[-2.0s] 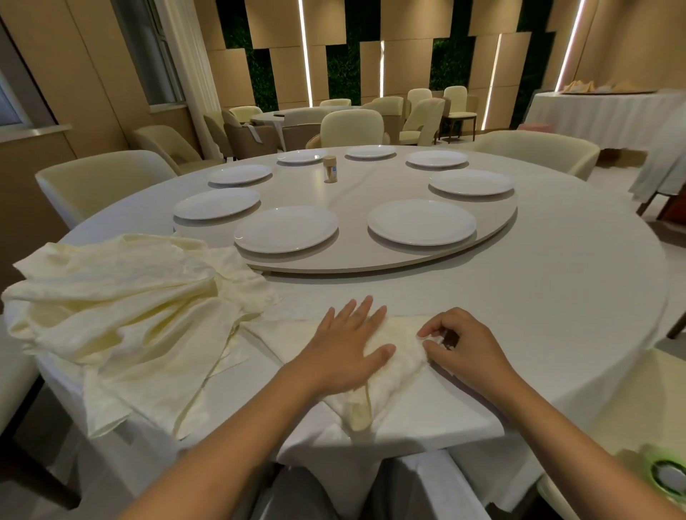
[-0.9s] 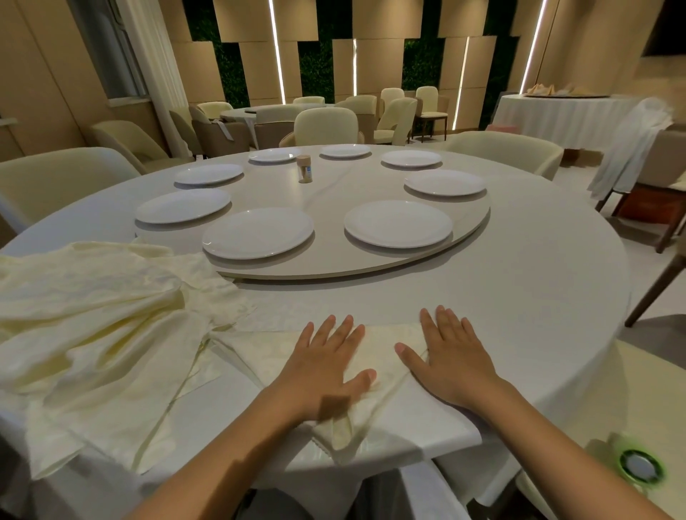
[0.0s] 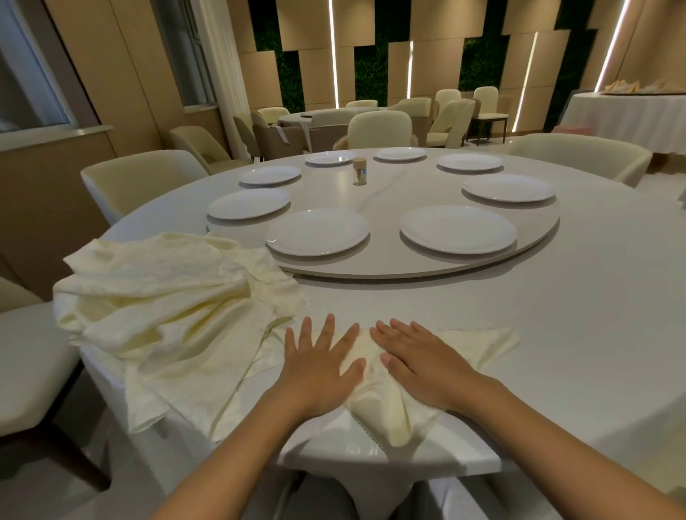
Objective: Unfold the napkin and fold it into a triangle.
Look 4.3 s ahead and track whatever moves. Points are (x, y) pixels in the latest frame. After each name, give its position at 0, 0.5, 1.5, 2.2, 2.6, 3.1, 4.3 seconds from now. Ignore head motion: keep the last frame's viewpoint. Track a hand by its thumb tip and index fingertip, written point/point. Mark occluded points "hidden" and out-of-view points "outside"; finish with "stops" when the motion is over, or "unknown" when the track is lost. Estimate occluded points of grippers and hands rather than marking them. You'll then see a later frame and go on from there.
cream cloth napkin: (384, 381) (392, 375) (389, 361) (390, 370) (389, 369) (391, 383) (386, 381)
left hand: (362, 356)/(355, 319) (359, 330)/(362, 313) (369, 398)/(365, 378) (391, 419)/(409, 374) (386, 409)/(404, 375) (382, 389)/(375, 387) (373, 429)/(384, 427)
right hand: (380, 349)/(367, 322) (417, 325)/(412, 307) (421, 404)/(419, 387) (395, 325)/(369, 312) (385, 326)/(363, 314) (422, 350)/(414, 335) (408, 353)/(399, 321)

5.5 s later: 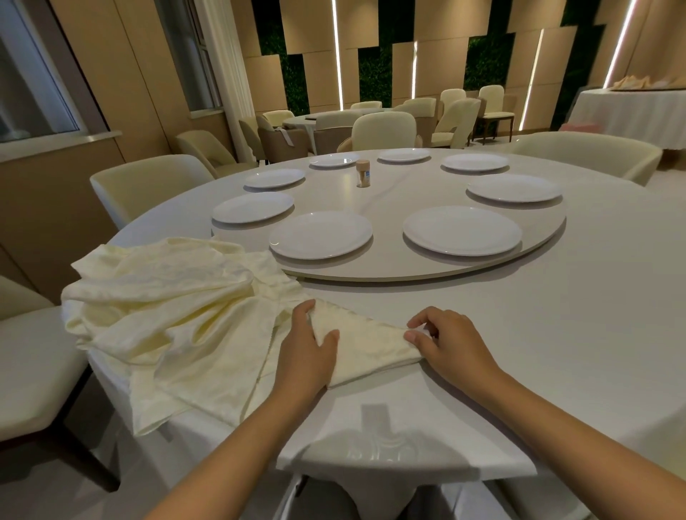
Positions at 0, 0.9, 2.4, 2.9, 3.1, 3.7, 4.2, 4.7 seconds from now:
cream cloth napkin: (359, 343) (361, 346) (369, 345) (357, 339) (358, 336) (360, 341) (396, 363) (377, 363)
left hand: (333, 325)/(314, 297) (326, 328)/(321, 324) (371, 349)/(366, 319) (355, 364)/(364, 353) (358, 366)/(365, 352) (346, 278)/(344, 291) (395, 350)/(388, 313) (358, 360)/(353, 322)
right hand: (408, 327)/(408, 324) (411, 326)/(408, 328) (392, 353)/(388, 320) (376, 369)/(369, 349) (375, 355)/(370, 348) (403, 308)/(390, 314) (411, 334)/(406, 326) (406, 357)/(393, 324)

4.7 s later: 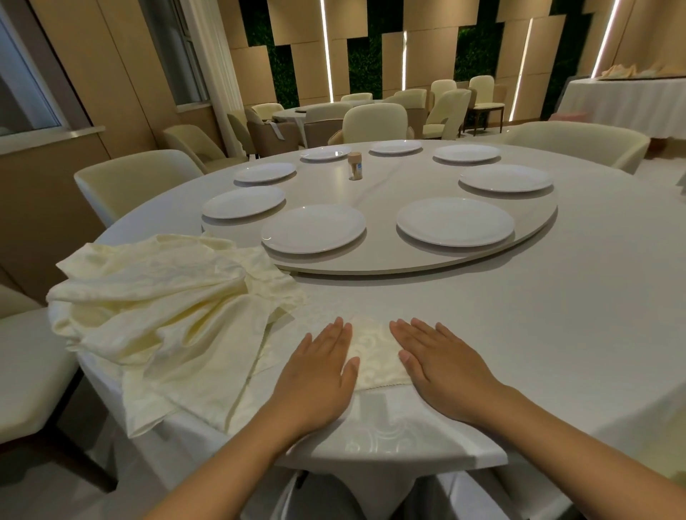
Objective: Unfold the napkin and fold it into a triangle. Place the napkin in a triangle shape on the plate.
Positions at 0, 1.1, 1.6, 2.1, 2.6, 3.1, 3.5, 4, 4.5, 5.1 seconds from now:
cream cloth napkin: (373, 356) (398, 274) (396, 237) (385, 225) (383, 227) (387, 233) (504, 182) stops
left hand: (354, 353)/(348, 316) (368, 261)/(366, 253) (376, 214)/(391, 217) (394, 181)/(388, 197) (386, 177)/(393, 174) (386, 198)/(376, 171) (377, 253)/(365, 224) (386, 281)/(373, 252) (376, 288)/(363, 253) (341, 274)/(320, 239)
right hand: (403, 349)/(389, 317) (435, 262)/(436, 262) (405, 240)/(414, 226) (379, 226)/(396, 206) (371, 228)/(394, 205) (403, 226)/(398, 227) (413, 236)/(411, 224) (420, 267)/(423, 249) (418, 264)/(424, 250) (403, 275)/(400, 255)

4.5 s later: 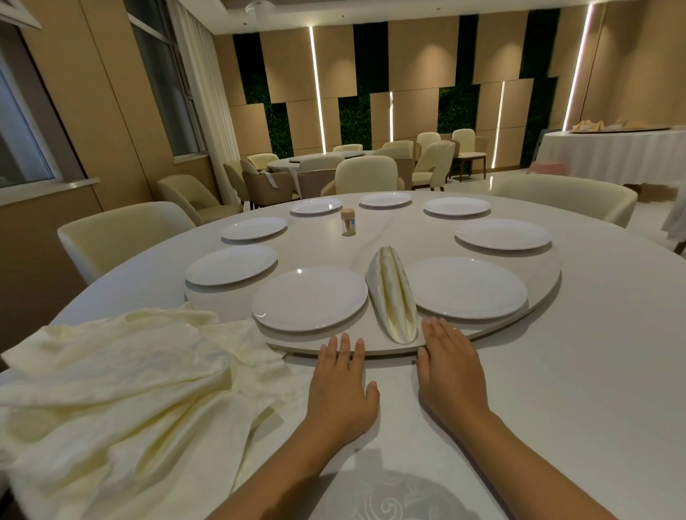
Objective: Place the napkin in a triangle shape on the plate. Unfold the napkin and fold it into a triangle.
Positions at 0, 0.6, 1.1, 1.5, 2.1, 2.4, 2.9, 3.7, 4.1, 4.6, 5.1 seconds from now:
cream cloth napkin: (155, 397) (155, 397) (155, 397) (155, 397) (155, 397) (155, 397) (196, 379) (332, 415) (362, 420) (353, 414) (350, 387)
round marble lazy Susan: (367, 254) (364, 255) (366, 256) (368, 256) (370, 257) (372, 262) (366, 281) stops
left hand: (375, 376)/(358, 330) (334, 357)/(311, 315) (352, 369)/(350, 322) (350, 360)/(341, 325) (387, 366)/(396, 330) (369, 354)/(374, 324) (185, 387)/(191, 383) (326, 401)/(343, 416) (368, 358)/(354, 358) (368, 290)/(375, 306) (310, 370)/(318, 359)
right hand: (421, 346)/(426, 325) (406, 358)/(400, 331) (398, 365)/(392, 340) (394, 363)/(387, 333) (411, 357)/(413, 327) (406, 352)/(404, 324) (321, 408)/(311, 379) (432, 401)/(463, 460) (435, 384)/(423, 390) (392, 330)/(358, 351) (431, 253)/(423, 275)

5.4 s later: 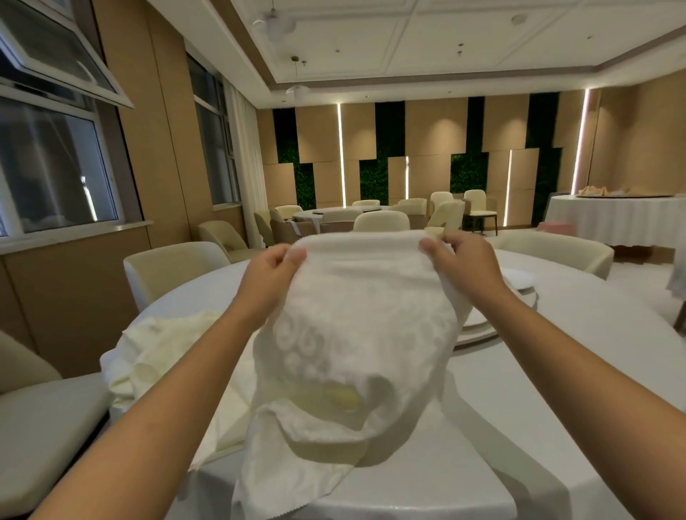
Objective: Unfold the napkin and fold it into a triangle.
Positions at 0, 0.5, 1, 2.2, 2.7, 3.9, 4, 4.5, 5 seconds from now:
cream cloth napkin: (354, 348) (365, 287) (363, 320) (369, 371) (371, 390) (393, 417) (396, 417) (394, 408) (389, 394)
left hand: (303, 246)/(311, 260) (272, 120)/(281, 143) (312, 205)/(317, 223) (354, 336)/(354, 338) (350, 472)/(361, 427) (368, 397)/(370, 393) (381, 420)/(386, 419) (379, 409)/(369, 404) (368, 332)/(359, 340)
right hand: (424, 234)/(423, 253) (439, 115)/(437, 135) (407, 196)/(415, 202) (383, 330)/(386, 327) (396, 464)/(386, 431) (417, 407)/(419, 397) (410, 430)/(410, 417) (416, 392)/(424, 400) (414, 332)/(419, 342)

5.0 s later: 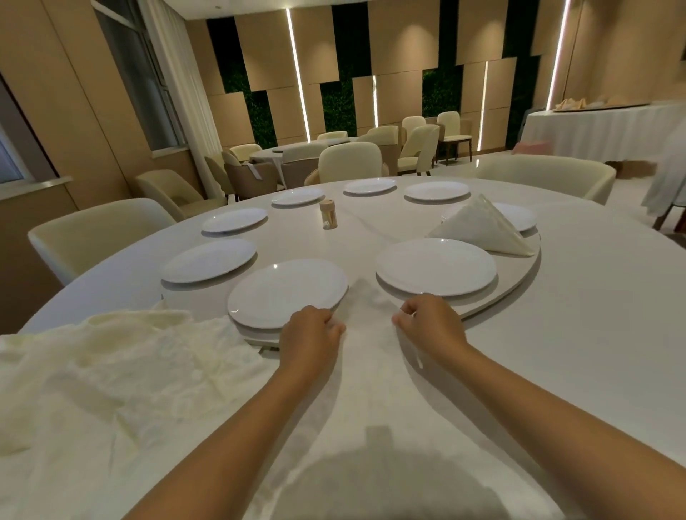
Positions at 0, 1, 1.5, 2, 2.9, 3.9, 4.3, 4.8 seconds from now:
cream cloth napkin: (370, 407) (373, 382) (370, 395) (369, 417) (353, 433) (372, 428) (376, 429) (381, 433)
left hand: (336, 320)/(323, 337) (354, 290)/(351, 294) (353, 305)/(347, 290) (342, 480)/(348, 422) (311, 479)/(312, 423) (462, 456)/(454, 402) (457, 456)/(454, 403) (417, 466)/(415, 426)
right hand: (397, 312)/(405, 326) (383, 290)/(385, 289) (383, 302)/(386, 291) (346, 455)/(345, 408) (353, 471)/(350, 415) (492, 456)/(479, 405) (601, 461)/(592, 406) (476, 448)/(469, 396)

